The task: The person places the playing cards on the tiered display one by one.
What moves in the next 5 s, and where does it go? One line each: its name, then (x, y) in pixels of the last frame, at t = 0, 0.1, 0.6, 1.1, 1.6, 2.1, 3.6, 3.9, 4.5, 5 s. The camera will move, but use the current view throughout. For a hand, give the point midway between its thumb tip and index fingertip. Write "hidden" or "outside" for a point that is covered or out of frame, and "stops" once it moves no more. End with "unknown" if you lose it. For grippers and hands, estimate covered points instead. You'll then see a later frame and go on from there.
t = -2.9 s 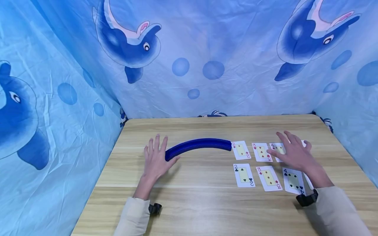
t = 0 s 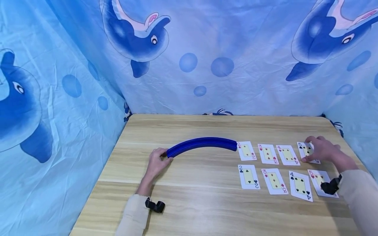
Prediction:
black five playing card: (308, 151) (308, 152) (312, 153) (315, 152) (301, 140) (272, 130) (203, 128) (192, 130) (178, 139) (175, 140)
right hand: (303, 153) (304, 151) (314, 150) (322, 149) (307, 135) (276, 126) (202, 123) (190, 126) (175, 133) (172, 134)

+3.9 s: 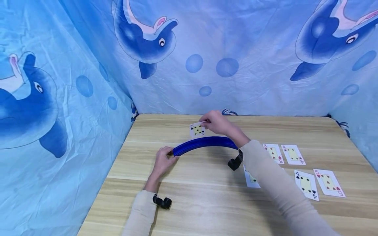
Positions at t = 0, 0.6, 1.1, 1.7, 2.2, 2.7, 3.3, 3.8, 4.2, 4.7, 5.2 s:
black five playing card: (198, 129) (184, 138) (181, 139) stops
right hand: (196, 124) (181, 131) (178, 133) (178, 136) (179, 134) (197, 125) (237, 123) (264, 128) (290, 136) (315, 147) (326, 164)

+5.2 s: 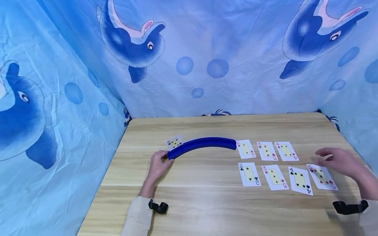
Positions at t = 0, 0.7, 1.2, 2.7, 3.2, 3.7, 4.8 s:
five of hearts playing card: (322, 177) (322, 177) (321, 177) (334, 179) hidden hidden (274, 137)
right hand: (317, 160) (318, 179) (318, 182) (335, 176) unknown

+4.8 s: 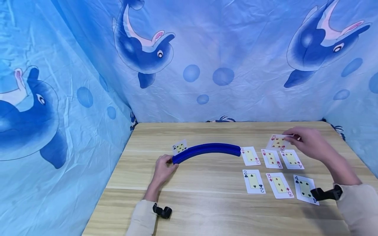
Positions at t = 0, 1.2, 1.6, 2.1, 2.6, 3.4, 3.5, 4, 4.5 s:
five of hearts playing card: (279, 142) (226, 138) (211, 143) (193, 146) (185, 151) (181, 154) stops
right hand: (283, 138) (227, 133) (210, 137) (191, 141) (182, 145) (177, 149) (178, 149) (178, 150) (187, 141)

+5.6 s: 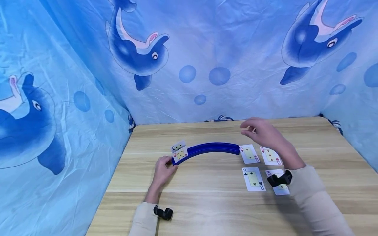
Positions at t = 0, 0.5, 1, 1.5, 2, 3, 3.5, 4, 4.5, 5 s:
right hand: (239, 131) (263, 129) (281, 134) (289, 144) (287, 155) (285, 161) (285, 161) (287, 154) (290, 154) (297, 149)

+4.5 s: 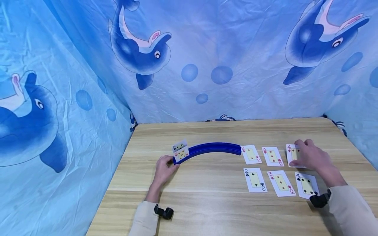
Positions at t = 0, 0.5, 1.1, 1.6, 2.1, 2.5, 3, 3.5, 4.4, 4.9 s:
four of diamonds playing card: (295, 155) (299, 155) (300, 152) (286, 142) (270, 134) (255, 128) (236, 127) (221, 130) (199, 137) (195, 140)
right hand: (292, 155) (299, 149) (305, 148) (291, 138) (274, 129) (257, 123) (238, 121) (221, 125) (197, 132) (192, 135)

